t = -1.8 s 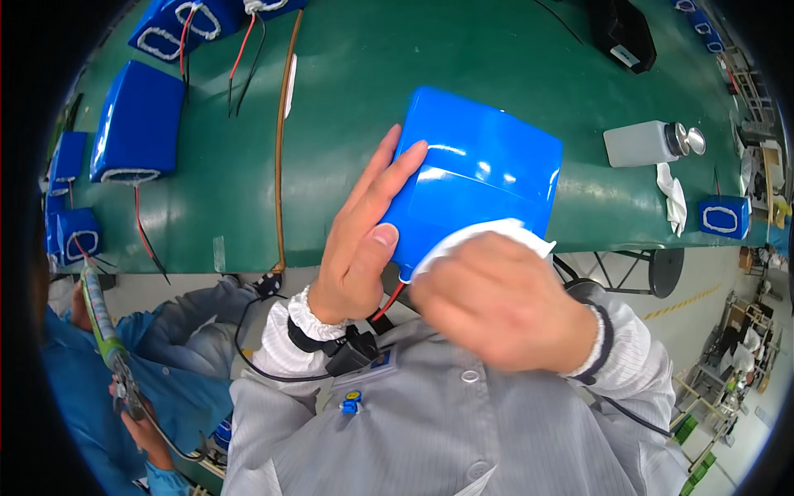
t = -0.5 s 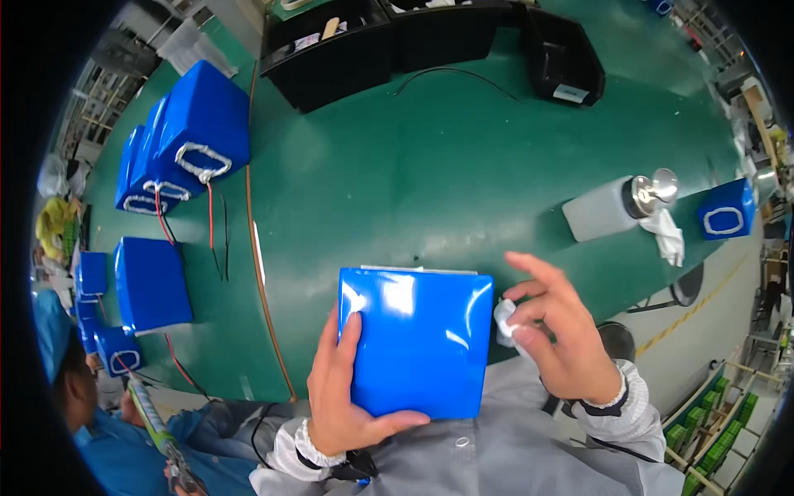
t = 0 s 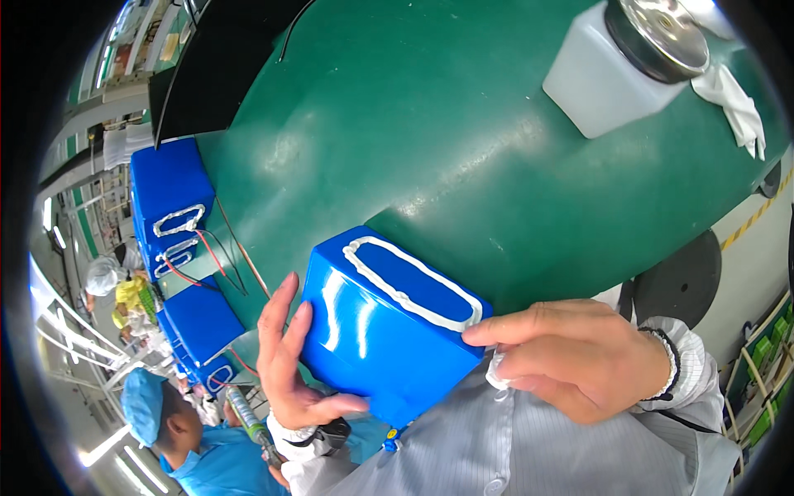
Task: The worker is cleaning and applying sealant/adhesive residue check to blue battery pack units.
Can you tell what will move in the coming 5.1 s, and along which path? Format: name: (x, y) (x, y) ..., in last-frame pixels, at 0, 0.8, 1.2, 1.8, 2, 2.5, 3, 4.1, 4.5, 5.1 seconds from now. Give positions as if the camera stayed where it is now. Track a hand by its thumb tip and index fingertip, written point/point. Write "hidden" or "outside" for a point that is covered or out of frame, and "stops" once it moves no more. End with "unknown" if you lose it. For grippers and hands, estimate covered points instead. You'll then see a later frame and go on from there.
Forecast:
blue battery pack: (391, 325) (398, 322) (388, 319) (394, 317) (394, 317) (399, 315) (404, 316) (384, 319) (369, 320) (366, 323)
white wiping cloth: (499, 370) (513, 364) (490, 379) (516, 357) (519, 372) (529, 398) (526, 408) (497, 368) (420, 326) (392, 350)
left hand: (378, 409)/(306, 302) (419, 397)/(361, 282) (417, 394)/(359, 277) (417, 398)/(357, 273) (419, 401)/(355, 273) (422, 403)/(347, 268) (422, 397)/(357, 270) (405, 390)/(297, 289) (414, 389)/(309, 311) (426, 376)/(285, 331)
right hand: (518, 379)/(511, 369) (518, 364)/(516, 347) (497, 373)/(491, 350) (517, 359)/(512, 347) (529, 373)/(528, 353) (543, 389)/(539, 388) (529, 403)/(535, 394) (517, 381)/(499, 391) (429, 401)/(388, 362) (414, 401)/(361, 384)

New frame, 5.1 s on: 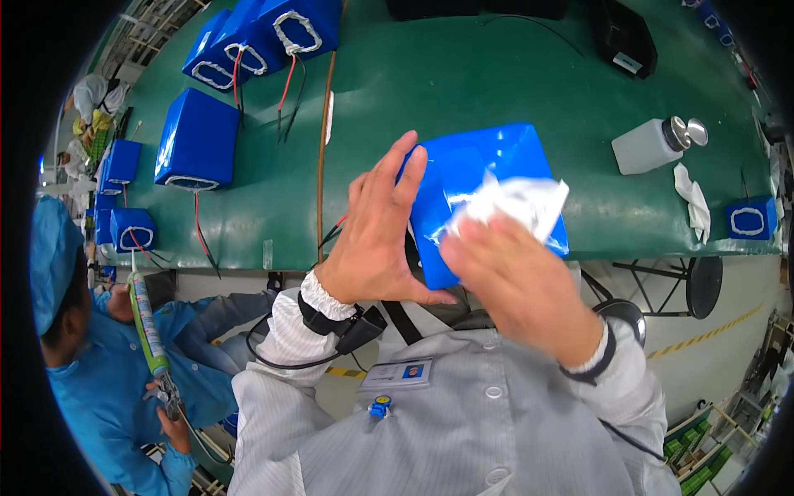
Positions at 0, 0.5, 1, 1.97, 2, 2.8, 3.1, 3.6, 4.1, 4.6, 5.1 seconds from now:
blue battery pack: (478, 192) (470, 194) (481, 203) (473, 207) (472, 210) (469, 156) (492, 174) (494, 167) (489, 90) (515, 76) (515, 76)
white wiping cloth: (515, 208) (526, 194) (549, 217) (542, 229) (556, 228) (642, 174) (558, 169) (555, 156) (569, 50) (601, 60) (527, 167)
left hand: (448, 295)/(429, 146) (450, 292)/(415, 150) (449, 288)/(423, 150) (453, 287)/(405, 143) (451, 284)/(404, 143) (377, 119)/(404, 102) (442, 126)/(421, 103) (457, 222)/(451, 102) (431, 38)/(442, 65) (554, 266)/(550, 205) (576, 318)/(554, 296)
right hand: (469, 289)/(452, 238) (486, 256)/(468, 208) (503, 309)/(512, 224) (525, 299)/(506, 283) (538, 294)/(522, 279) (688, 162)/(688, 138) (589, 143)/(583, 132) (589, 138)/(582, 130) (607, 57)/(603, 50) (639, 56)/(632, 40) (558, 147)/(555, 130)

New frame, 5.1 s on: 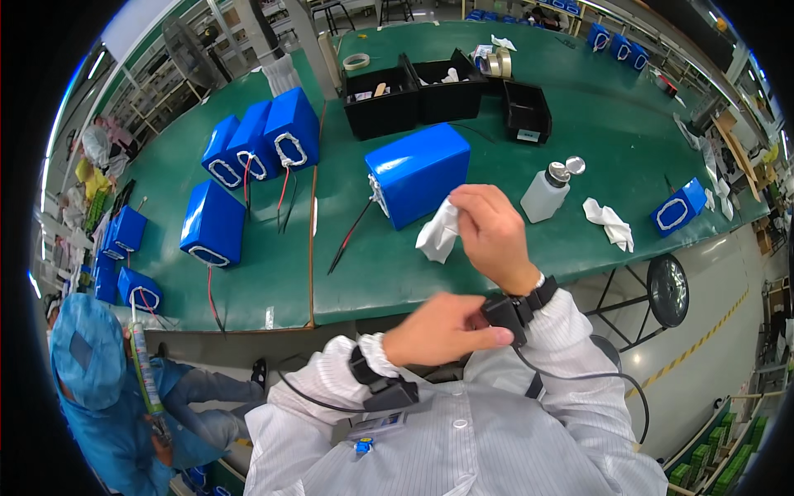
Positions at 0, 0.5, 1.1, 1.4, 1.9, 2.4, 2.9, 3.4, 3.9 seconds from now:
blue battery pack: (418, 174) (426, 180) (445, 221) (439, 221) (430, 236) (432, 234) (435, 221) (460, 218) (437, 233)
white wiping cloth: (440, 231) (485, 240) (390, 262) (396, 227) (468, 244) (499, 214) (420, 239) (411, 244) (468, 304)
left hand: (501, 325)/(485, 319) (420, 208)/(379, 163) (438, 285)/(395, 225) (444, 289)/(398, 224) (449, 283)/(403, 219) (455, 272)/(407, 212) (443, 262)/(408, 216) (458, 273)/(416, 220) (457, 275)/(387, 208)
right hand: (460, 213)/(452, 202) (506, 220)/(500, 210) (411, 295)/(407, 252) (401, 286)/(406, 229) (460, 288)/(467, 242) (507, 245)/(488, 220) (431, 289)/(410, 267) (428, 273)/(416, 258) (488, 274)/(476, 270)

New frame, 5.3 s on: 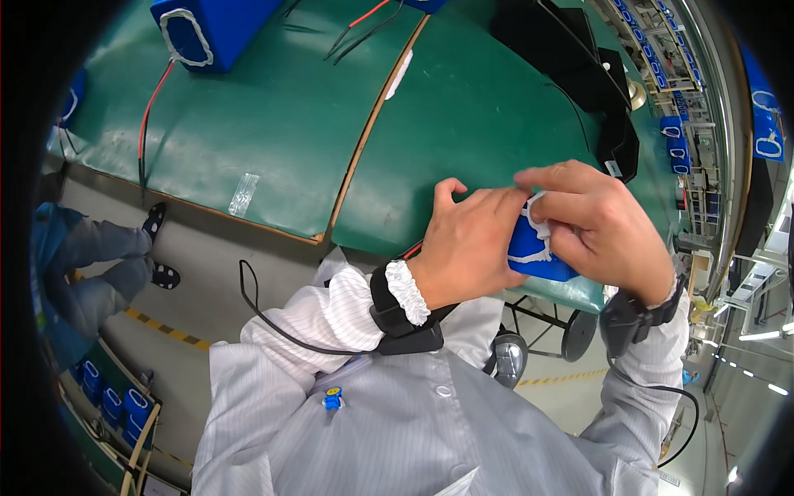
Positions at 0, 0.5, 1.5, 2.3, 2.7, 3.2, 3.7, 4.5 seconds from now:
blue battery pack: (541, 242) (571, 239) (560, 243) (563, 239) (550, 231) (548, 238) (556, 243) (569, 220)
white wiping cloth: (536, 217) (630, 269) (547, 279) (562, 281) (554, 265) (597, 266) (573, 262) (599, 297)
left hand: (518, 267)/(528, 194) (522, 268)/(533, 192) (534, 222)/(593, 247) (521, 223)/(590, 208) (502, 235)/(579, 197) (504, 239)/(579, 198) (511, 244)/(582, 203) (510, 252)/(597, 190)
right hand: (567, 224)/(554, 214) (631, 263)/(620, 244) (560, 275)/(565, 262) (549, 290)/(571, 292) (543, 277)/(548, 272) (580, 285)/(585, 281) (559, 275)/(564, 269) (603, 291)/(613, 283)

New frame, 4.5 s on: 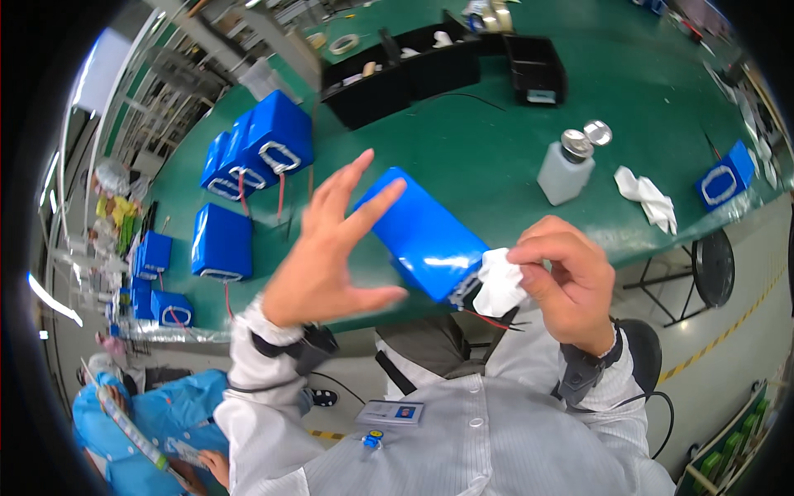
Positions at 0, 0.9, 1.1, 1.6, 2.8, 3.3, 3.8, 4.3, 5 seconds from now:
blue battery pack: (424, 236) (423, 216) (428, 206) (376, 222) (373, 228) (375, 233) (414, 194) (469, 184) (444, 187)
white wiping cloth: (499, 281) (471, 218) (476, 178) (427, 201) (407, 211) (423, 313) hidden hidden hidden
left hand: (395, 294)/(409, 198) (447, 284)/(382, 204) (466, 275)/(388, 206) (392, 270)/(345, 195) (359, 278)/(352, 186) (334, 292)/(340, 201) (416, 236)/(389, 176) (466, 181)/(453, 155) (450, 177)/(435, 160)
right hand: (513, 268)/(509, 254) (458, 177)/(458, 170) (456, 140)/(459, 138) (441, 170)/(443, 171) (418, 213)/(420, 208) (454, 278)/(438, 263) (475, 350)/(463, 345) (489, 139)/(475, 127) (418, 211)/(403, 166)

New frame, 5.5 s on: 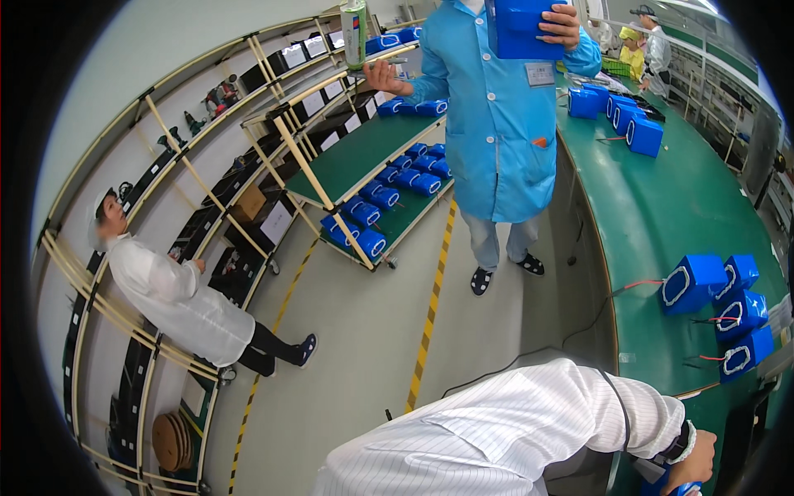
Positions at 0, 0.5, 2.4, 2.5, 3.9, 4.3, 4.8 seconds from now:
blue battery pack: (676, 484) (671, 484) (677, 461) (678, 468) (669, 487) (682, 465) (666, 484)
white wiping cloth: hidden hidden hidden hidden hidden (674, 494) outside
left hand: outside/(695, 480) (666, 489)/(694, 470) (273, 189)/(257, 166) (278, 191)/(263, 167) (635, 472)/(659, 470) (659, 458)/(711, 450) (653, 472)/(697, 469)
right hand: (666, 494)/(697, 489) (672, 492)/(706, 477) (679, 479)/(708, 466) (677, 486)/(707, 474) outside outside/(653, 491) outside

